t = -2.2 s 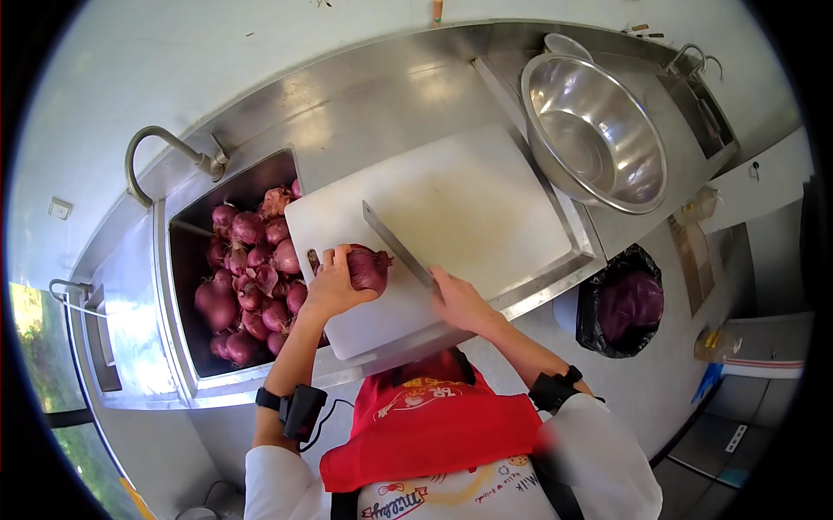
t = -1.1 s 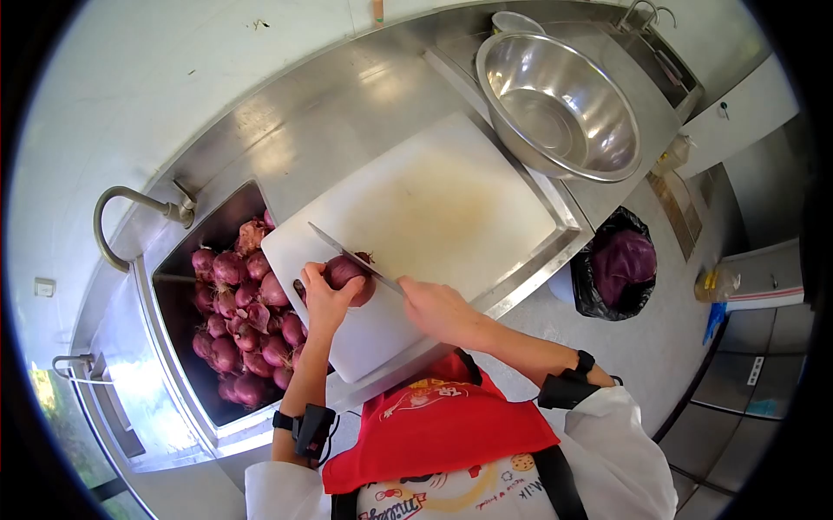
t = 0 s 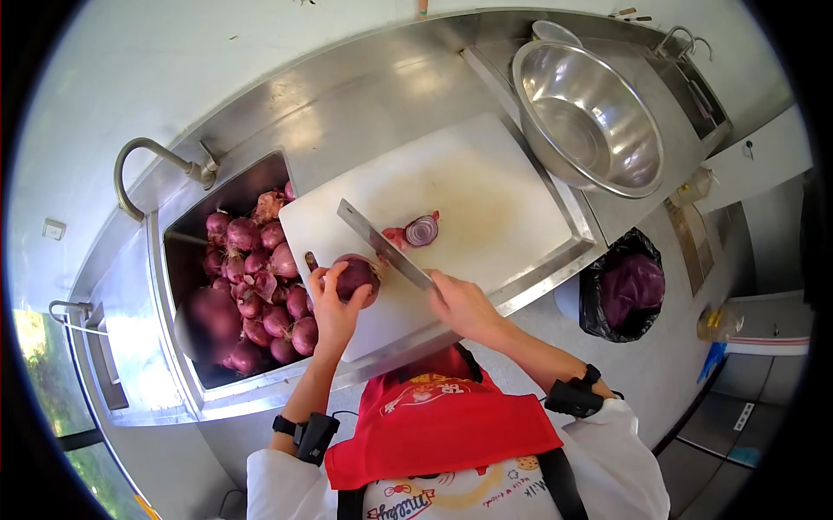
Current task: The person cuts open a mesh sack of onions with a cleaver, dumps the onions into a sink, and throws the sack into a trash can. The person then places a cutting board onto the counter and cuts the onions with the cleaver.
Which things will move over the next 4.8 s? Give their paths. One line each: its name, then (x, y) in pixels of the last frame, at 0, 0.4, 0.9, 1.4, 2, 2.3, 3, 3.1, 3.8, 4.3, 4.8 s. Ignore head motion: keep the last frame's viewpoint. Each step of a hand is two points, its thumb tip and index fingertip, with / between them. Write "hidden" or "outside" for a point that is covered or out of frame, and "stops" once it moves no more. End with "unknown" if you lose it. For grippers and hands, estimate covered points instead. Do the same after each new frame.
cleaver: (387, 247) (381, 264) (356, 246) (388, 232) (361, 260) (406, 223) (369, 202) (332, 207) (214, 264) (238, 271) (398, 255)
red onion: (355, 279) (351, 276) (353, 275) (348, 294) (366, 290) (363, 295) (205, 380) (192, 384) (157, 374) (112, 350) (112, 350)
left hand: (365, 288)/(344, 268) (361, 270)/(330, 258) (357, 269)/(327, 258) (344, 301)/(325, 277) (375, 310)/(342, 285) (367, 318)/(332, 290) (170, 401)/(178, 393) (159, 401)/(167, 396) (130, 393)/(136, 386) (174, 363)/(181, 363) (292, 343)/(283, 318)
right hand: (433, 293)/(428, 277) (432, 313)/(427, 295) (398, 292)/(398, 282) (420, 277)/(424, 269) (399, 302)/(402, 291) (441, 274)/(439, 256) (384, 258)/(387, 250) (347, 264)/(350, 256) (235, 315)/(238, 306) (257, 322)/(261, 310) (410, 315)/(411, 310)

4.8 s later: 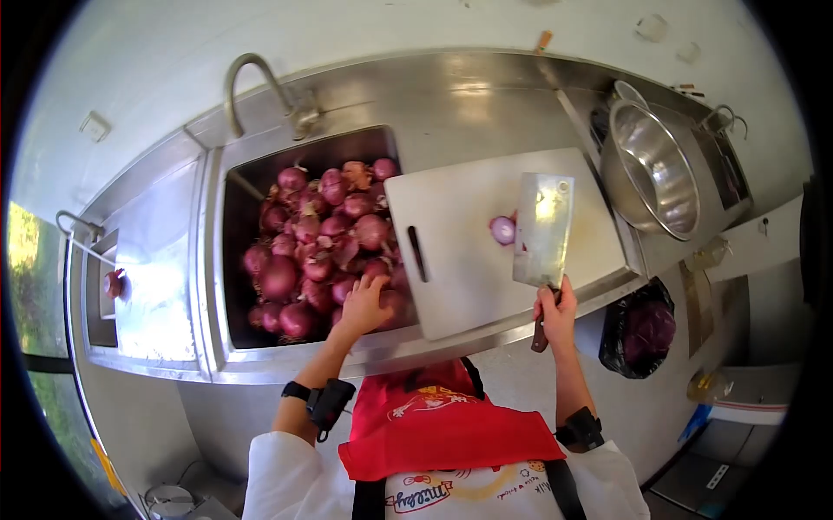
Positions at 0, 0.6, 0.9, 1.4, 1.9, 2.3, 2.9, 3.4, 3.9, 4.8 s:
cleaver: (543, 234) (481, 244) (488, 242) (475, 254) (463, 228) (472, 247) (469, 252) (467, 240) (478, 242) (560, 225)
red onion: (388, 307) (423, 243) (456, 244) (462, 239) (464, 245) (465, 255) (465, 254) (451, 260) (473, 264) (454, 275)
left hand: (386, 309)/(382, 282) (435, 242)/(409, 219) (466, 239)/(440, 220) (475, 233)/(444, 219) (466, 255)/(461, 226) (470, 266)/(452, 235) (471, 265)/(450, 237) (448, 277)/(434, 245) (473, 276)/(454, 249) (452, 283)/(433, 258)
right hand: (542, 286)/(542, 283) (520, 291)/(522, 280) (535, 292)/(537, 272) (531, 300)/(531, 281) (506, 262)/(510, 254) (530, 286)/(529, 270) (533, 294)/(530, 278) (511, 273)/(515, 265) (533, 289)/(536, 279) (574, 275)/(581, 250)

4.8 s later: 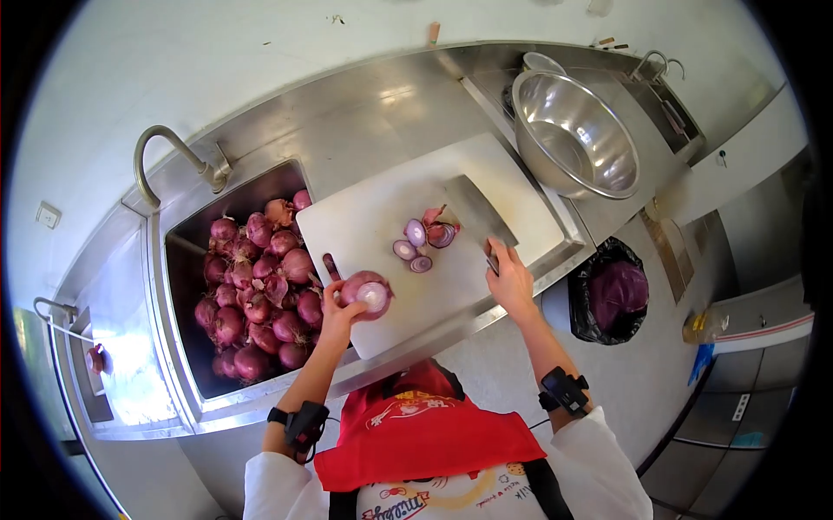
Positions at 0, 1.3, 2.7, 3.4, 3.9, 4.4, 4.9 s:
cleaver: (482, 216) (438, 239) (153, 369) (142, 373) stops
white cutting board: (432, 240) (388, 255) (163, 371) (167, 358) (157, 368) stops
red onion: (366, 295) (270, 318) (103, 434) (85, 402) (81, 388) (99, 377) (98, 388)
left hand: (363, 305)/(344, 283) (277, 321)/(270, 317) (113, 431)/(117, 431) (105, 404)/(100, 395) (91, 385)/(92, 386) (109, 374)/(107, 372) (115, 395)/(113, 386)
right hand: (492, 269)/(492, 241) (516, 223)/(524, 227) (179, 341)/(192, 345) (160, 405)/(156, 396) (146, 423)/(143, 417) (147, 436)/(145, 431) (148, 433)/(145, 428)

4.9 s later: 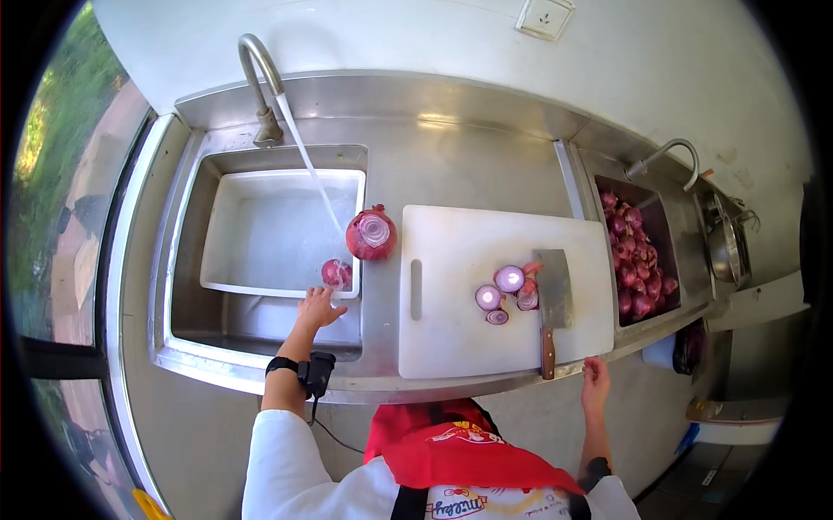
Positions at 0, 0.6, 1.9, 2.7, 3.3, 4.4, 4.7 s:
cleaver: (553, 292) (553, 292) (553, 292) (554, 289) (486, 308) (527, 296) (494, 282)
red onion: hidden hidden (644, 299) (472, 344) (436, 345) (506, 301) (502, 304)
left hand: (345, 311)/(331, 292) (347, 309)/(337, 288) (580, 337)/(581, 327) (493, 356)/(453, 329) (455, 359)/(416, 325) (519, 310)/(490, 290) (514, 320)/(488, 291)
right hand: (589, 369)/(589, 362) (583, 363)/(589, 353) (637, 304)/(653, 292) (548, 351)/(555, 324) (538, 350)/(535, 338) (578, 334)/(574, 325) (541, 322)/(542, 313)

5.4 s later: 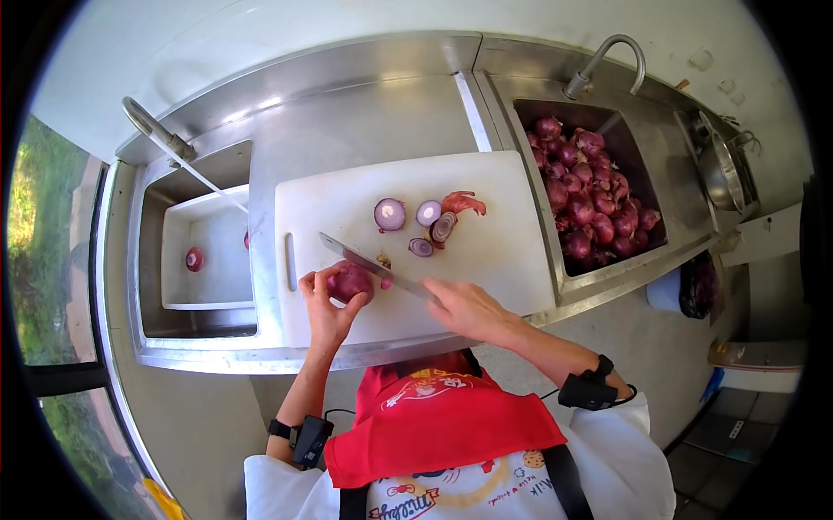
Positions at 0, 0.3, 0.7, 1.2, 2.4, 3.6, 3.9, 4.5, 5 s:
cleaver: (374, 266) (371, 264) (334, 255) (372, 231) (430, 225) (482, 196) (476, 197) (476, 197) (484, 187)
red onion: (349, 282) (347, 282) (344, 283) (347, 274) (301, 268) hidden hidden hidden hidden
red onion: hidden hidden hidden hidden hidden (592, 241) (592, 241) (496, 264) (390, 295)
left hand: (364, 297)/(339, 272) (359, 295)/(335, 271) (355, 295)/(327, 275) (343, 275)/(324, 272) (292, 271)/(277, 267) (492, 281)/(493, 267) (487, 292)/(486, 278) (519, 275)/(480, 240) (411, 303)/(364, 284)
right hand: (432, 304)/(430, 289) (425, 300)/(423, 289) (387, 287)/(385, 275) (416, 292)/(418, 273) (448, 283)/(449, 278) (530, 236)/(529, 215) (583, 217)/(595, 190) (534, 286)/(521, 230) (521, 241)/(520, 210)

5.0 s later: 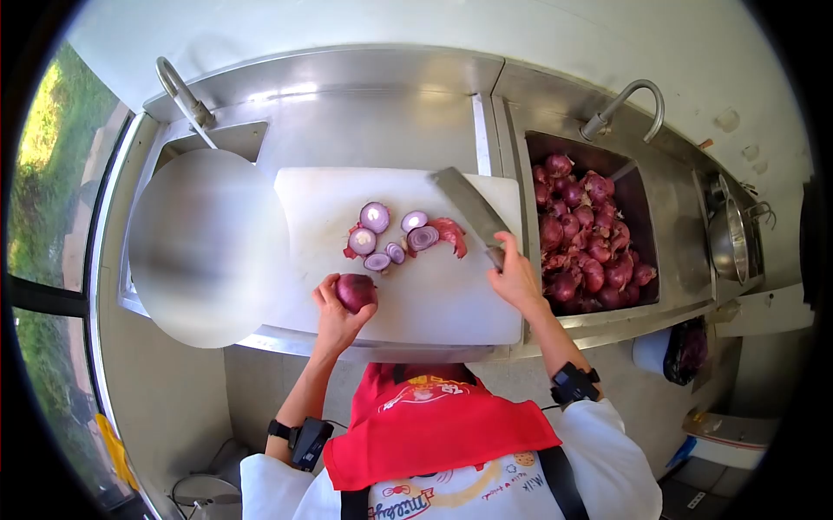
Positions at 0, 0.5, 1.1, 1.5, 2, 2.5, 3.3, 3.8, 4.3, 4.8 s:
cleaver: (471, 209) (366, 279) (353, 273) (377, 259) (375, 269) (359, 284) (365, 245) (350, 262) (346, 268) (421, 210)
red onion: (355, 292) (345, 292) (346, 287) (346, 299) (337, 297) (340, 289) (335, 291) (323, 285) (327, 291) (333, 291)
left hand: (371, 305)/(332, 276) (355, 298)/(322, 285) (359, 292)/(324, 279) (348, 318)/(335, 284) (354, 314)/(343, 294) (351, 300)/(327, 279) (341, 315)/(321, 279) (321, 279)/(304, 280) (336, 297)/(312, 288) (335, 302)/(314, 285)
right hand: (493, 268)/(499, 237) (425, 316)/(416, 303) (404, 308)/(402, 298) (412, 293)/(413, 283) (420, 305)/(417, 293) (415, 313)/(410, 304) (403, 281)/(400, 271) (392, 303)/(391, 289) (384, 309)/(384, 296) (446, 265)/(446, 237)

